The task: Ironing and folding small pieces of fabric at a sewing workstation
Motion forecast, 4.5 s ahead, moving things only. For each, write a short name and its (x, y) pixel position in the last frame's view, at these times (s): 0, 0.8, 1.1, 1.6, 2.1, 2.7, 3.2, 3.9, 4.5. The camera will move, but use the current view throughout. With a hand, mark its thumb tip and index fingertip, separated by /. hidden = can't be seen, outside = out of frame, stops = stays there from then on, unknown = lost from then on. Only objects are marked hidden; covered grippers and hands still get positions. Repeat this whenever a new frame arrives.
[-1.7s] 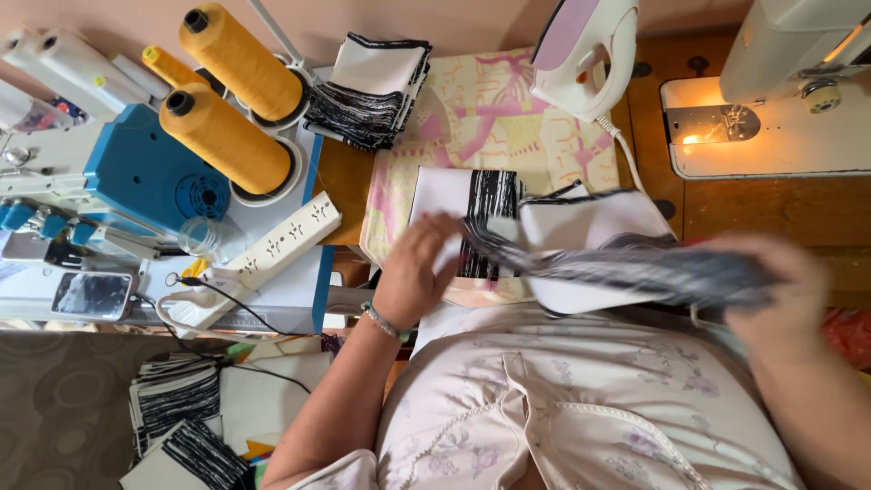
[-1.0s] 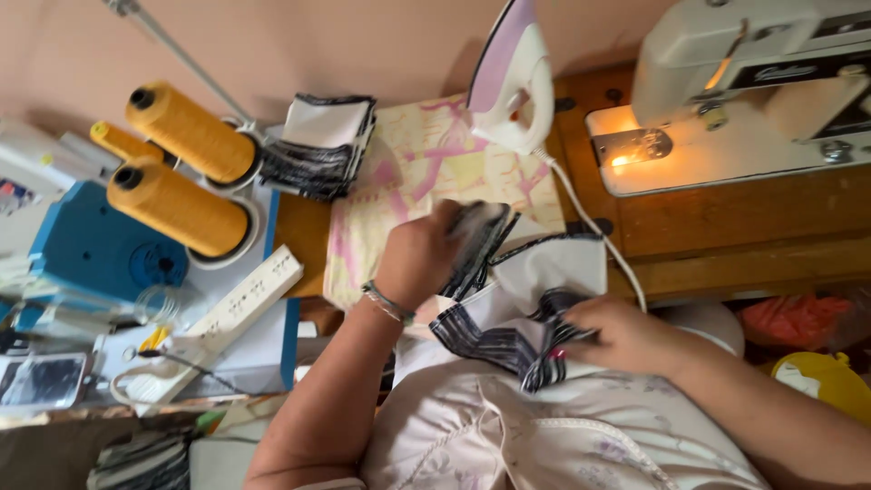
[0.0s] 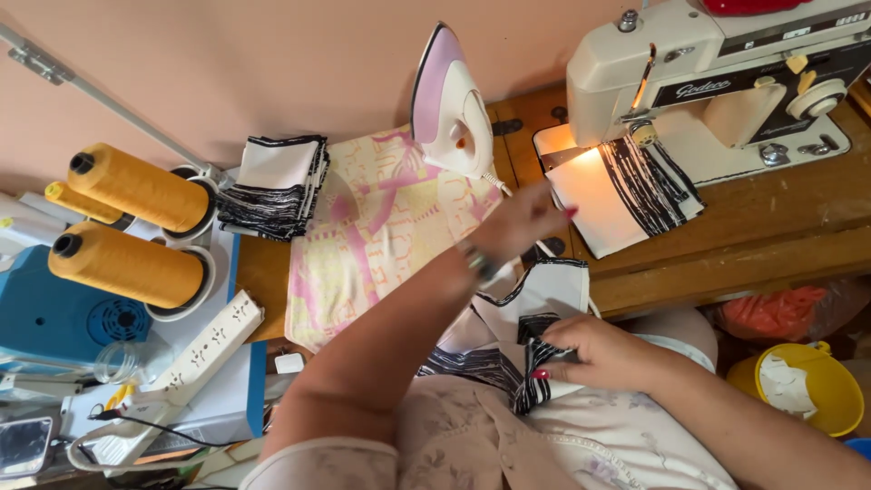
white and lilac iron: (450, 106) (450, 106) (450, 106) (450, 106) (450, 106) (450, 106) (450, 106) (447, 115) (432, 238)
black and white striped fabric piece: (514, 340) (452, 281) (455, 297) (503, 245) (456, 231) (341, 206) (401, 313) (410, 315) (410, 315)
left hand: (570, 218)/(558, 195) (327, 272)/(331, 285) (371, 309)/(357, 297) (392, 303)/(387, 304) (287, 222)/(286, 228) (120, 196)/(122, 189) (301, 391)/(304, 383) (326, 258)/(306, 245) (325, 256)/(308, 241)
right hand: (539, 373)/(539, 365) (577, 158)/(580, 162) (549, 180)/(542, 187) (589, 111)/(596, 118) (603, 100)/(614, 149) (581, 75)/(572, 76) (553, 340)/(528, 333) (489, 134)/(508, 112) (433, 227)/(462, 202)

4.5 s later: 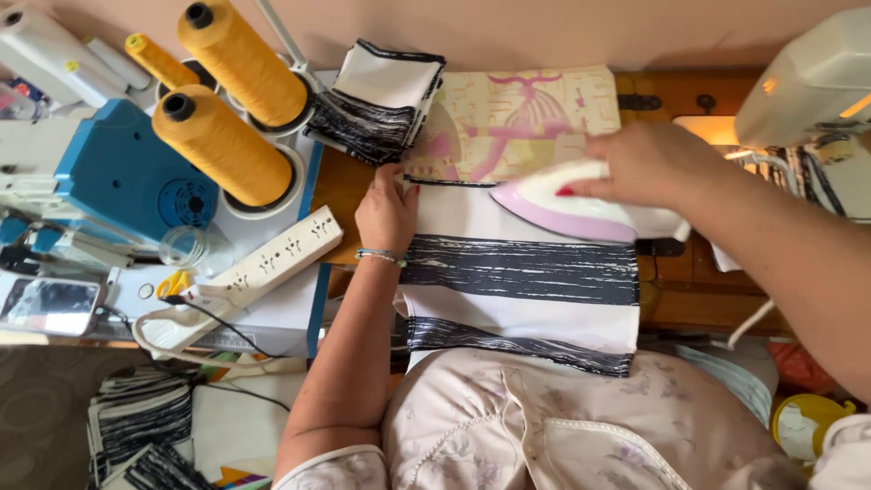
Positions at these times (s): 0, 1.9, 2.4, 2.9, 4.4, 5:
white and lilac iron: (582, 204) (477, 193) (607, 184) (601, 189) (597, 189) (538, 185)
right hand: (568, 192)/(600, 173) (437, 174)/(458, 150) (556, 169)/(573, 146) (560, 174)/(583, 153) (567, 177)/(587, 154) (517, 167)/(542, 147)

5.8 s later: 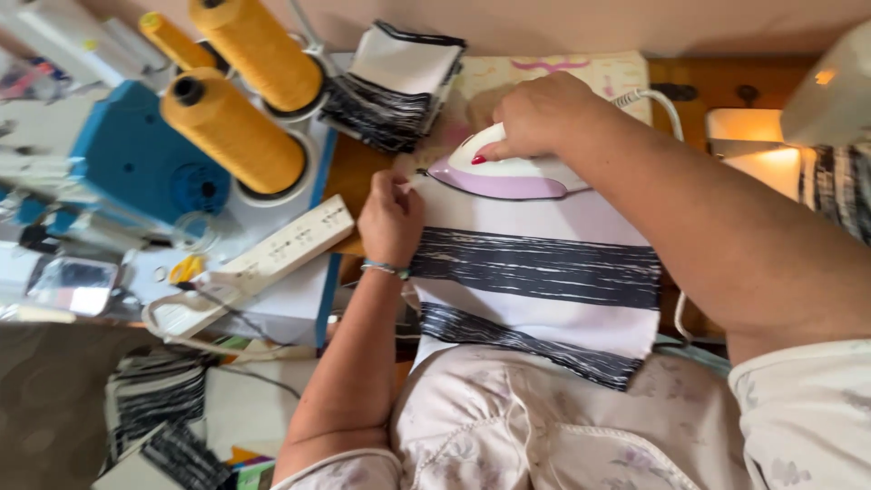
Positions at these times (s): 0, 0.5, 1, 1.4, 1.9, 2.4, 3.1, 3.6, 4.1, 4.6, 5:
white and lilac iron: (504, 167) (602, 167) (615, 167) (618, 165) (608, 137) (596, 103) (626, 102) (626, 102) (626, 102) (601, 104) (657, 119)
black and white striped fabric piece: (536, 272) (536, 272) (536, 272) (536, 272) (536, 272) (536, 272) (534, 271) (622, 159) (514, 250) (522, 244) (522, 244)
left hand: (408, 195)/(402, 184) (422, 197)/(408, 189) (424, 198)/(410, 190) (423, 197)/(410, 189) (425, 198)/(412, 190) (423, 195)/(408, 177) (415, 163)/(414, 158) (288, 147)/(287, 154) (392, 349)/(405, 326) (418, 221)/(416, 195) (449, 188)/(449, 165)
right hand: (476, 160)/(512, 138) (574, 160)/(600, 125) (583, 158)/(603, 133) (583, 157)/(602, 133) (569, 120)/(605, 96) (562, 88)/(590, 44) (646, 187)/(644, 174) (837, 147)/(822, 167) (642, 333)/(624, 309) (610, 86)/(635, 52) (676, 121)/(713, 90)

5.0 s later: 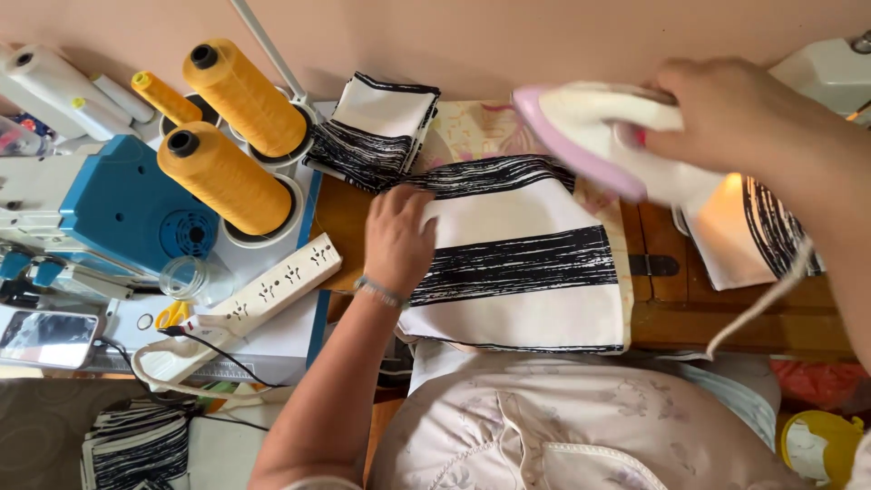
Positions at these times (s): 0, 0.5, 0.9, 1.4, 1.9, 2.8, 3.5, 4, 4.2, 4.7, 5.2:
white and lilac iron: (612, 140) (573, 297) (583, 266) (567, 164) (509, 174) (512, 226) (507, 243) (576, 175) (596, 219) (588, 251) (569, 172)
black and white striped fabric piece: (510, 261) (505, 248) (495, 246) (502, 261) stops
left hand: (432, 215)/(431, 193) (570, 173)/(563, 152) (571, 144)/(578, 133) (413, 205)/(405, 186) (399, 200)/(376, 184) (393, 196)/(403, 182) (378, 191)/(409, 191) (391, 197)/(411, 195) (396, 194)/(412, 191) (406, 198)/(414, 195) (409, 202)/(409, 190)
right hand: (631, 142)/(660, 115) (581, 310)/(600, 281) (576, 257)/(596, 236) (554, 147)/(572, 126) (497, 152)/(509, 129) (500, 218)/(512, 198) (486, 226)/(510, 205) (552, 153)/(588, 149) (571, 203)/(588, 186) (567, 234)/(590, 215) (550, 155)/(577, 137)

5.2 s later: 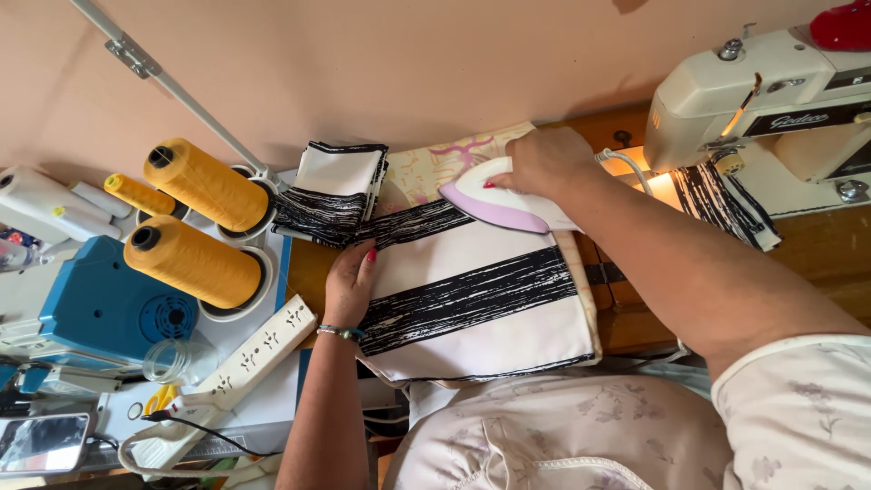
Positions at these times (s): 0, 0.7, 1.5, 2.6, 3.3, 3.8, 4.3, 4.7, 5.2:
white and lilac iron: (506, 199) (503, 184) (513, 171) (696, 287) (494, 227) (475, 205) (464, 318) (479, 230) (476, 223)
black and white striped fabric piece: (465, 293) (465, 293) (470, 288) (540, 280) (524, 304) stops
left hand: (374, 249)/(374, 238) (382, 257)/(373, 239) (385, 264)/(386, 235) (453, 245)/(430, 206) (406, 300)/(399, 301) unknown
right hand: (493, 184)/(517, 164) (492, 168)/(519, 150) (501, 157)/(541, 143) (698, 284)/(724, 259) (478, 213)/(503, 186) (447, 187)/(486, 173) (447, 313)/(465, 289) (461, 213)/(490, 191) (447, 204)/(470, 184)

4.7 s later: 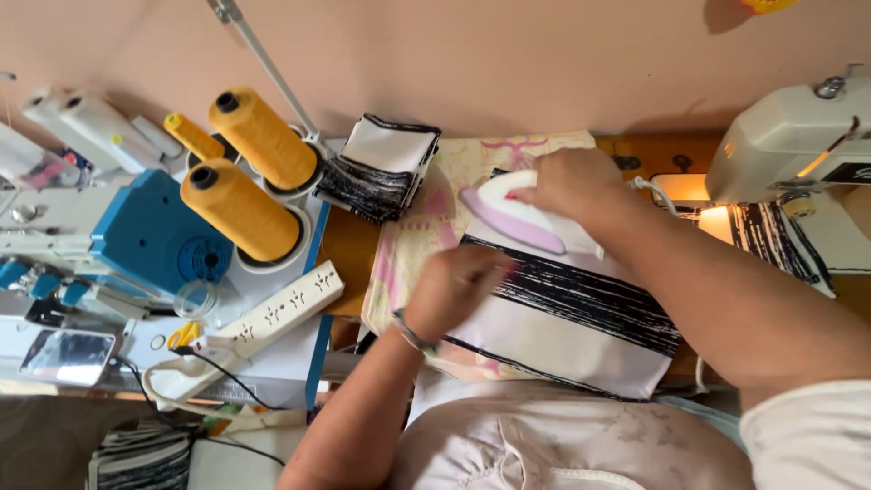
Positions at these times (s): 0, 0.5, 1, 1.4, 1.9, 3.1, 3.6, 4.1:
white and lilac iron: (528, 215) (526, 207) (499, 302) (530, 190) (571, 221) (509, 194) (520, 182) (519, 182)
left hand: (500, 268)/(514, 260) (394, 248)/(400, 235) (371, 236)/(391, 229) (398, 241)/(409, 238) (395, 239)/(409, 239) (381, 243)/(406, 241) (380, 242)/(407, 244) (384, 243)/(414, 260)
right hand: (515, 194)/(546, 179) (504, 182)/(527, 168) (478, 289)/(502, 272) (513, 168)/(547, 158) (556, 211)/(580, 199) (499, 172)/(525, 162) (511, 157)/(540, 150) (509, 156)/(539, 149)

